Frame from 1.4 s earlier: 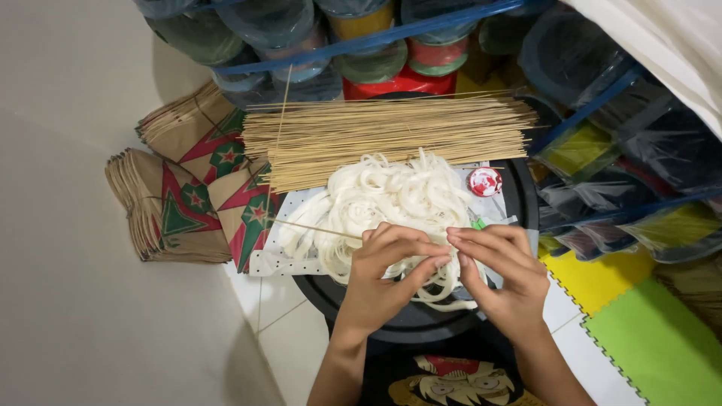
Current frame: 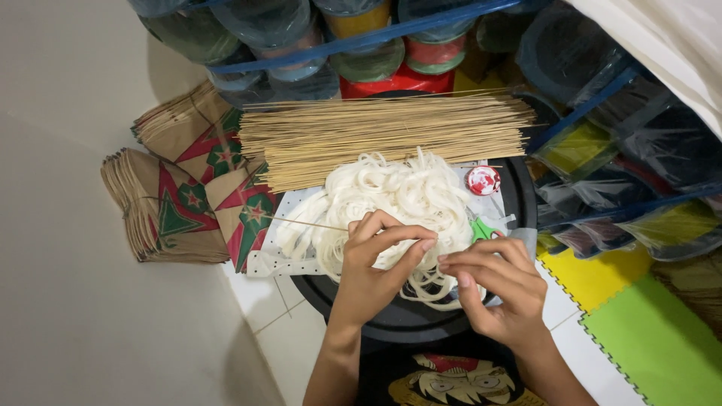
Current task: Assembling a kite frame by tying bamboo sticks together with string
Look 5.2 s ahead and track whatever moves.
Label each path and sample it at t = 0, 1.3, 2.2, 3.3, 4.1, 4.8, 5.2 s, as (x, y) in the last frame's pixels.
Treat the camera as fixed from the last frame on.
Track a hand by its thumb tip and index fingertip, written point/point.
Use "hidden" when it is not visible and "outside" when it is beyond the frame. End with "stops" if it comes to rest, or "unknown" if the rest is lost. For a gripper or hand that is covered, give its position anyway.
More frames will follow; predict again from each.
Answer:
bamboo cross kite frame: (271, 218) (274, 205) (281, 197) (318, 166) (378, 125) (355, 79) (325, 66)
left hand: (428, 244)/(433, 239) (434, 264)/(434, 255) (447, 283)/(448, 273) (478, 326)/(481, 322) (469, 324)/(469, 313) (393, 208)/(394, 197) (366, 195)/(370, 182)
right hand: (458, 269)/(443, 273) (454, 226)/(452, 225) (450, 219)/(451, 216) (437, 253)/(421, 262) (420, 249)/(412, 244) (402, 262)/(394, 252) (416, 244)/(409, 238)

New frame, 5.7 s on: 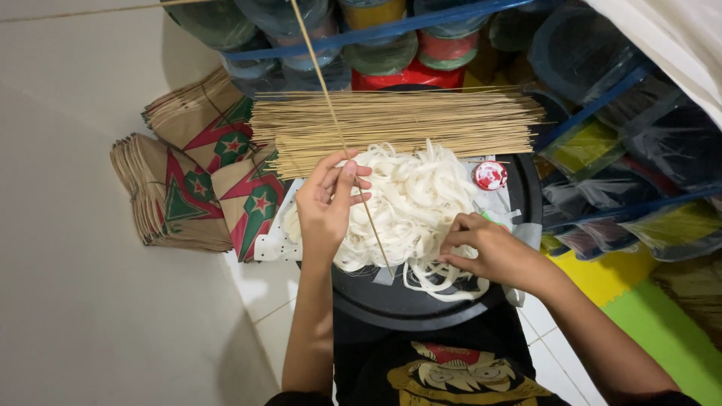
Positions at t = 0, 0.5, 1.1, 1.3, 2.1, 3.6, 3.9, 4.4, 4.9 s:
bamboo cross kite frame: (315, 62) (329, 68) (317, 72) (317, 70) (305, 70) (334, 61) (335, 52) (352, 40) (374, 41)
left hand: (350, 165)/(356, 152) (355, 174)/(362, 160) (339, 136)/(345, 119) (339, 143)/(345, 127) (340, 173)/(345, 159) (356, 126)/(362, 108) (361, 138)/(365, 115) (389, 192)/(390, 173) (400, 224)/(404, 209)
right hand: (449, 261)/(448, 257) (443, 259)/(443, 259) (454, 191)/(451, 199) (455, 191)/(457, 212) (468, 187)/(472, 200) (408, 259)/(403, 253) (402, 260)/(400, 255) (402, 256)/(400, 251) (405, 265)/(401, 254)

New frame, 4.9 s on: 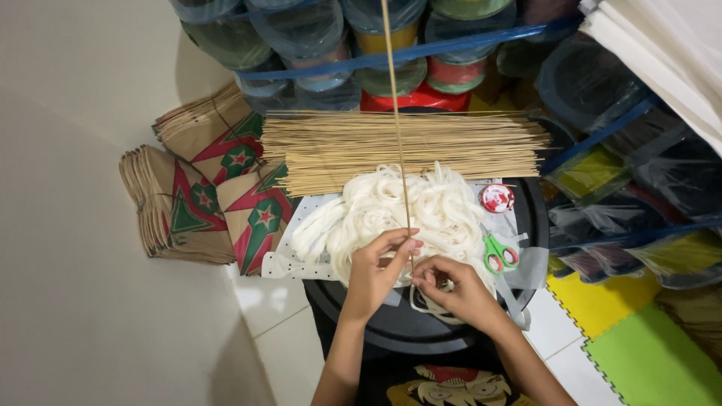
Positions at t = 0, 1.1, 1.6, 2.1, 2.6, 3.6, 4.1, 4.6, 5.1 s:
bamboo cross kite frame: (391, 68) (378, 57) (364, 58) (360, 57) (356, 64) (336, 68) (329, 64) (316, 61) (295, 58)
left hand: (414, 245)/(417, 230) (403, 204)/(407, 187) (400, 180)/(402, 162) (391, 161)/(390, 142) (372, 101)/(376, 88) (346, 76)/(352, 54) (337, 72)/(340, 44) (326, 71)/(329, 45) (304, 72)/(309, 43)
right hand: (415, 285)/(412, 274) (412, 301)/(411, 297) (416, 302)/(413, 301) (416, 305)/(414, 304) (416, 308)/(415, 308) (428, 304)/(427, 307) (431, 314)/(426, 315) (461, 304)/(455, 305) (447, 319)/(437, 316)

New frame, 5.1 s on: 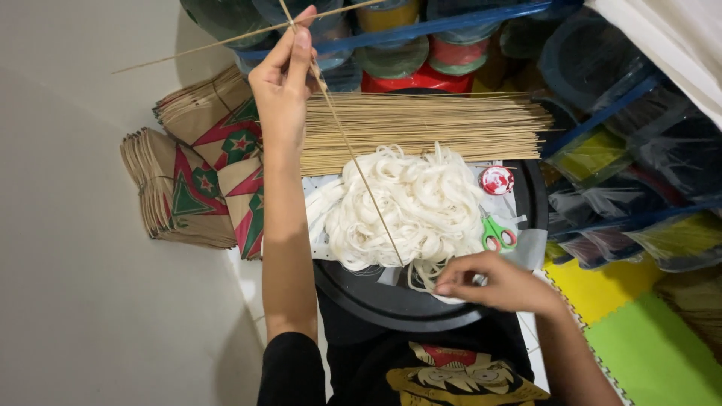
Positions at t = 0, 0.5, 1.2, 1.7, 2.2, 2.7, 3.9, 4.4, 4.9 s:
bamboo cross kite frame: (294, 27) (325, 35) (377, 52) (390, 61) (399, 59) (406, 59) (402, 63) stops
left hand: (303, 41)/(308, 11) (336, 47)/(341, 21) (388, 60)/(394, 37) (402, 78)/(401, 51) (408, 77)/(395, 50) (400, 63)/(402, 49) (402, 68)/(402, 55) (398, 68)/(398, 55) (397, 67)/(394, 52)
right hand: (444, 295)/(434, 292) (429, 261)/(422, 260) (396, 118)/(391, 102) (416, 70)/(407, 69) (427, 55)/(414, 59) (415, 75)/(417, 61) (412, 69)/(410, 61) (410, 68)/(407, 59) (403, 66)/(401, 62)

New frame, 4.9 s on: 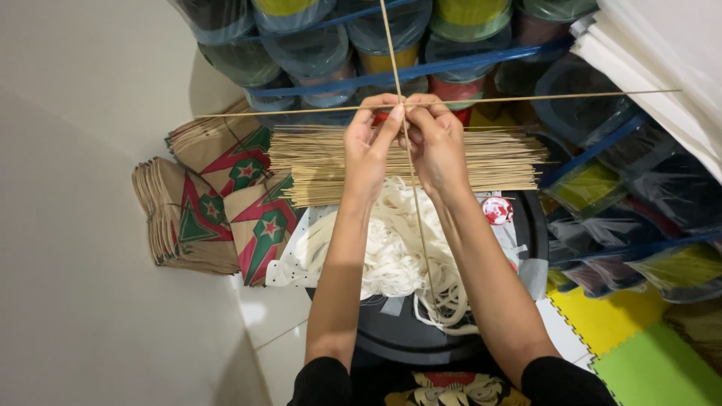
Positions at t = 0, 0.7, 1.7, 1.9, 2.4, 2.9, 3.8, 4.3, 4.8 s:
bamboo cross kite frame: (402, 105) (403, 105) (400, 104) (404, 104) (405, 106) (409, 112) (426, 121) stops
green-handled scissors: (497, 262) (497, 262) (497, 262) (497, 262) (511, 253) (524, 191) (470, 140) (466, 139) (465, 137)
left hand: (400, 110)/(397, 96) (401, 110)/(402, 96) (398, 109)/(402, 103) (402, 110)/(406, 103) (404, 112)/(411, 103) (408, 118)/(415, 108) (426, 129)/(422, 91) stops
right hand: (406, 108)/(404, 103) (409, 111)/(399, 112) (485, 197)/(475, 200) (498, 277)/(495, 251) (516, 269)/(517, 255) (524, 224)/(532, 192) (469, 180)/(472, 129) (462, 179)/(474, 125) (457, 184)/(478, 130)

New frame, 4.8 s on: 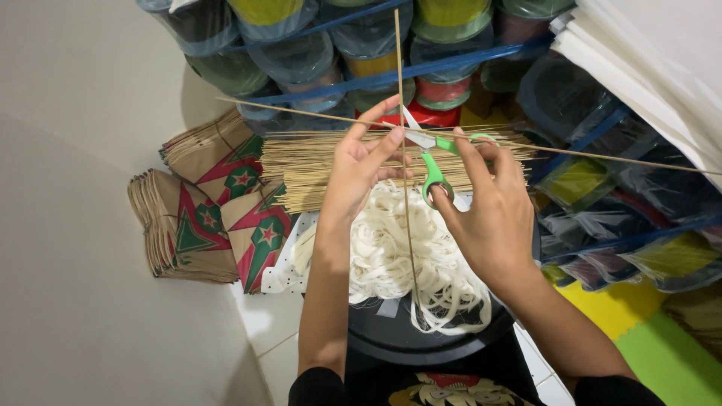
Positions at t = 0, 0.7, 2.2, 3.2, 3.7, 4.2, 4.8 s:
left hand: (403, 134)/(398, 99) (399, 135)/(408, 135) (396, 138)/(401, 136) stops
right hand: (438, 189)/(455, 135) (437, 183)/(445, 139) (434, 187)/(442, 123) (439, 188)/(447, 118) (432, 183)/(437, 115) (437, 178)/(430, 136) (445, 176)/(437, 119)

